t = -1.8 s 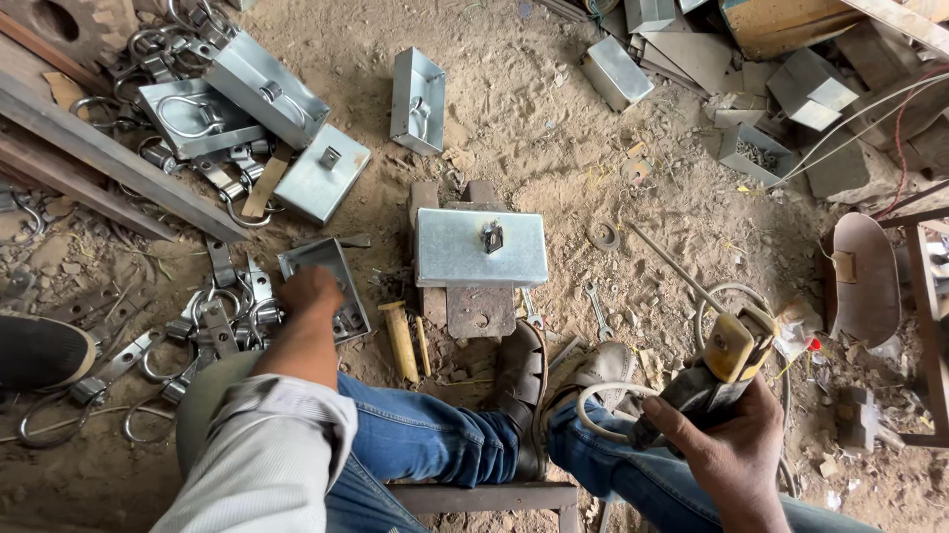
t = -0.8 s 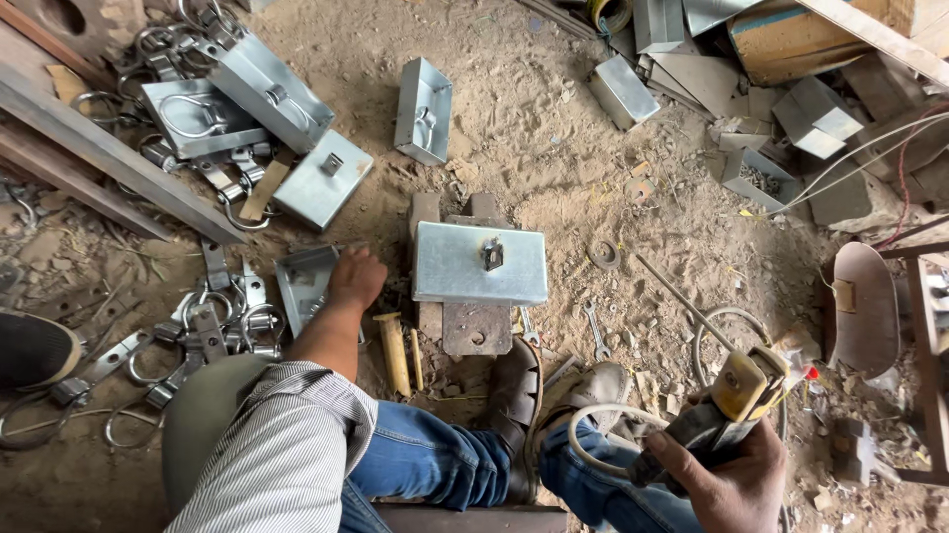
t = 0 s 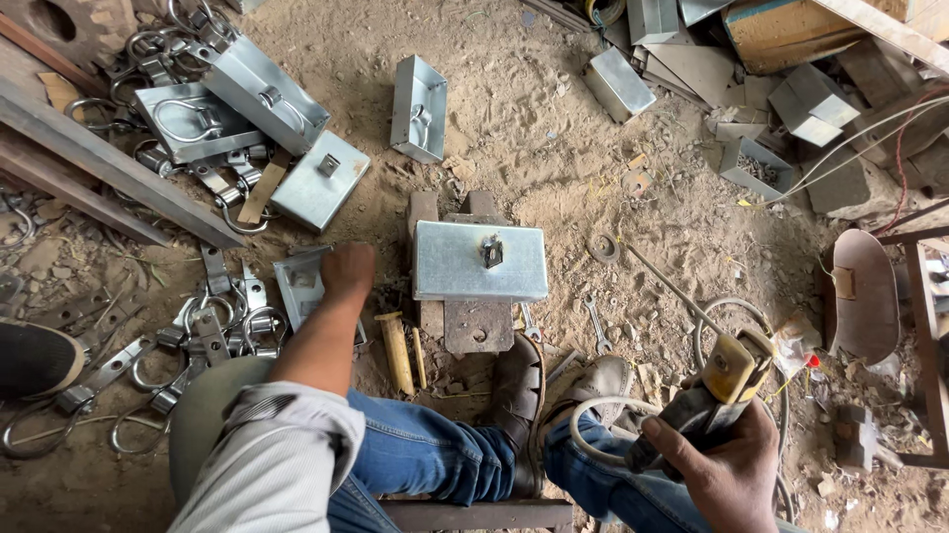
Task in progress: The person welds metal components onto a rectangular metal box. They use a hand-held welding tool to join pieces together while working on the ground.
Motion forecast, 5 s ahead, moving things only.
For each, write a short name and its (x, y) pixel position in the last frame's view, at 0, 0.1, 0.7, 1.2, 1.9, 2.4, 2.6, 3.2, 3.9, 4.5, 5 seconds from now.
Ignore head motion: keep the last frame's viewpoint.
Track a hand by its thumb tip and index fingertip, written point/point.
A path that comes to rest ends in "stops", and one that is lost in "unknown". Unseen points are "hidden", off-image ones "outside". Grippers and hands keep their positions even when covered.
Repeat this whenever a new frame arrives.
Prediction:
yellow and black welding electrode holder with rod: (712, 400) (712, 401) (694, 408) (689, 415) (686, 411) (681, 406) (648, 395) (542, 354) (518, 355) stops
small metal bracket with hole: hidden hidden (424, 292) (427, 274) (417, 277) (433, 283) (436, 289) (445, 288) (451, 293) stops
left hand: (361, 259)/(361, 265) (363, 268)/(353, 259) (417, 292)/(411, 285) (414, 276)/(413, 275) (403, 274)/(418, 274) (440, 294)/(420, 294) (445, 300)/(423, 302) (446, 302)/(432, 301) (448, 304)/(429, 314) stops
right hand: (654, 426)/(688, 395) (651, 427)/(685, 396) (636, 441)/(666, 403) (635, 445)/(664, 414) (631, 443)/(664, 404) (628, 438)/(655, 402) (600, 437)/(626, 394) (498, 399)/(526, 353) (474, 395)/(510, 351) (483, 399)/(512, 353) (481, 401)/(507, 351)

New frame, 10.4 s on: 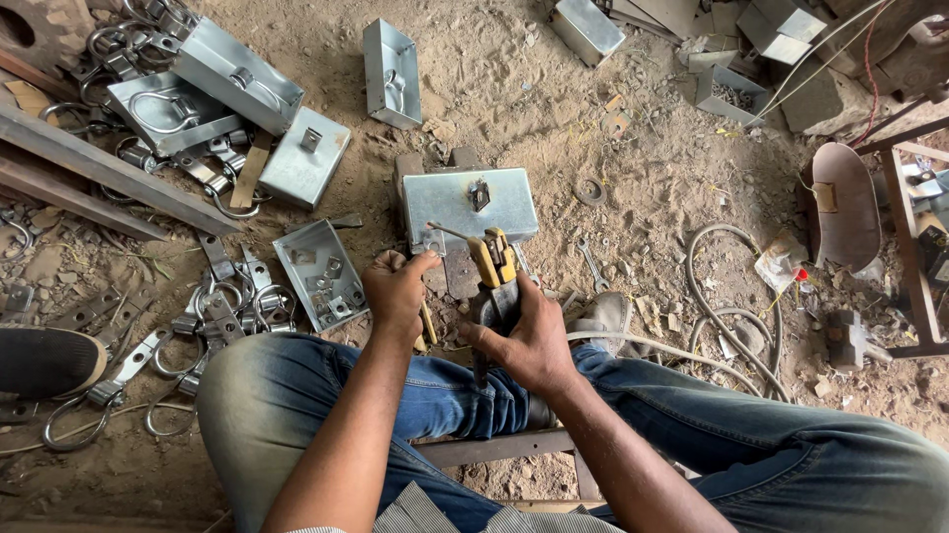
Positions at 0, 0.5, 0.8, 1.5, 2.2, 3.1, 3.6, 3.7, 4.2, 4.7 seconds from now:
yellow and black welding electrode holder with rod: (498, 287) (498, 285) (495, 289) (498, 287) (499, 288) (486, 292) (500, 289) (521, 278) (534, 275) (503, 280)
right hand: (463, 330)/(487, 289) (464, 330)/(489, 286) (460, 332)/(482, 294) (465, 329)/(491, 287) (463, 331)/(489, 291) (471, 338)/(490, 299) (479, 331)/(494, 294) (491, 303)/(502, 285) (497, 309)/(522, 284) (470, 324)/(495, 287)

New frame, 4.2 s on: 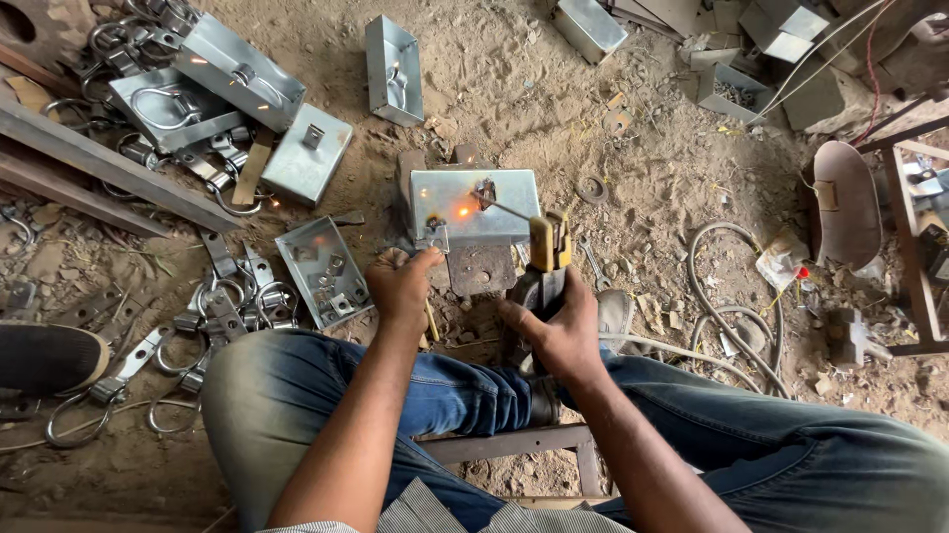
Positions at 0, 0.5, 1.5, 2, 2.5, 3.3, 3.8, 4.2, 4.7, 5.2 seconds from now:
yellow and black welding electrode holder with rod: (543, 272) (511, 278) (518, 278) (507, 279) (507, 278) (525, 278) (512, 285) (507, 286) (506, 286) (544, 278)
left hand: (434, 251)/(408, 268) (434, 252)/(414, 264) (433, 251)/(408, 267) (435, 252)/(410, 266) (421, 256)/(412, 256) (433, 250)/(408, 266) (438, 254)/(443, 258) stops
right hand: (506, 306)/(531, 281) (479, 321)/(504, 284) (484, 321)/(508, 285) (475, 323)/(500, 283) (477, 322)/(498, 282) (487, 313)/(511, 276) (478, 323)/(503, 289) (472, 325)/(498, 288) (476, 327)/(498, 280) (501, 311)/(527, 278)

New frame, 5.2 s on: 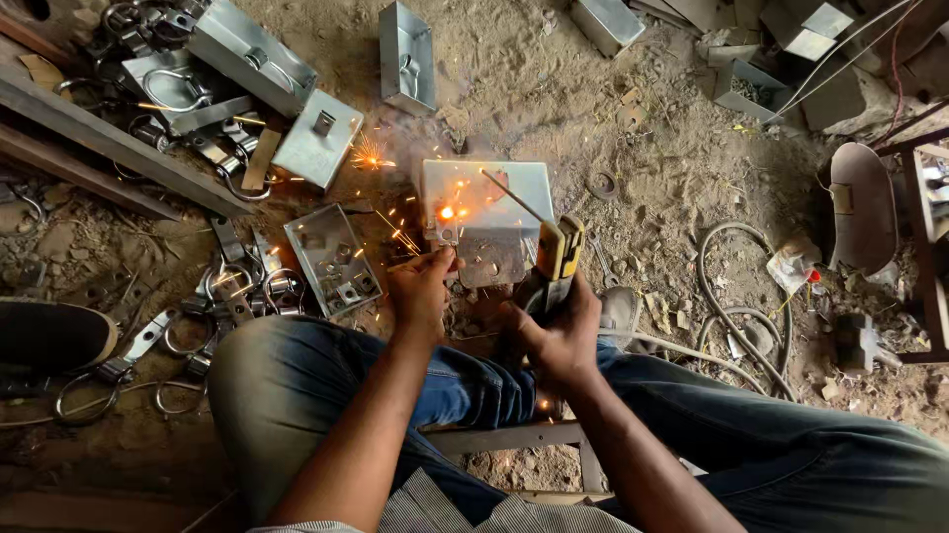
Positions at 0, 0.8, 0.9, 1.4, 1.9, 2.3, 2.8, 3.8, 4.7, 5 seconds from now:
yellow and black welding electrode holder with rod: (553, 277) (540, 284) (536, 287) (527, 297) (524, 296) (529, 297) (522, 298) (530, 299) (488, 305) (467, 315)
left hand: (449, 249)/(453, 254) (447, 243)/(447, 249) (447, 247)/(448, 252) (474, 307)/(483, 339) (498, 319)/(501, 351) (500, 318)/(492, 356) (497, 314)/(502, 349) (496, 316)/(493, 352) (451, 320)/(491, 317) (430, 333)/(471, 321)
right hand: (508, 309)/(535, 276) (498, 318)/(524, 292) (493, 321)/(519, 294) (485, 324)/(510, 299) (483, 328)/(514, 294) (485, 324)/(516, 299) (481, 325)/(512, 291) (487, 325)/(512, 304) (471, 347)/(497, 312) (457, 353)/(484, 309)

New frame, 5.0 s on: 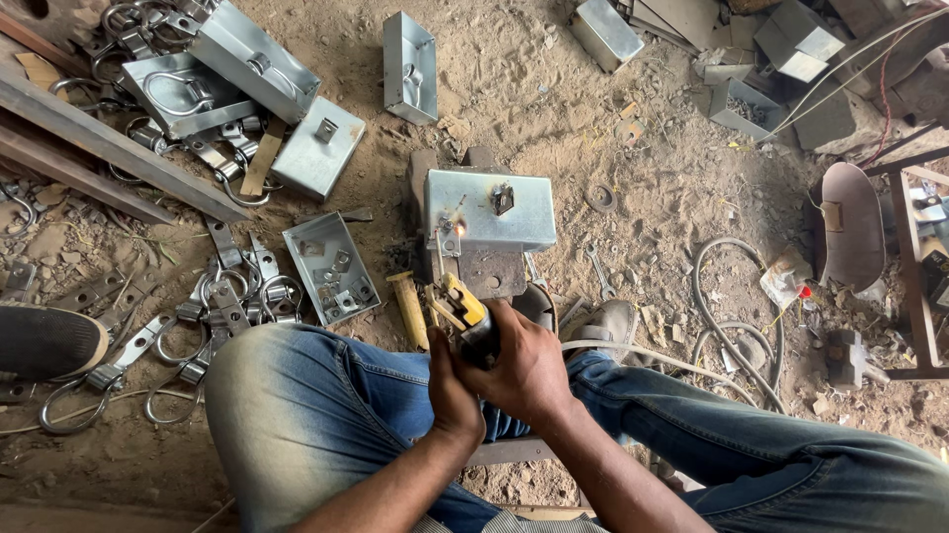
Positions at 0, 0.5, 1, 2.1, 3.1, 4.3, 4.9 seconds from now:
yellow and black welding electrode holder with rod: (469, 320) (465, 321) (465, 319) (485, 319) (796, 186) (739, 189) (738, 196)
left hand: (431, 337)/(472, 326) (433, 336)/(464, 317) (433, 335)/(464, 330) (445, 331)/(477, 323) (469, 300)/(480, 322) (630, 444)/(608, 434) (608, 423)/(601, 420)
right hand: (459, 358)/(486, 314) (453, 356)/(478, 309) (463, 360)/(479, 314) (467, 354)/(499, 307) (769, 200)/(768, 174) (694, 205)/(714, 187) (696, 209)/(710, 198)

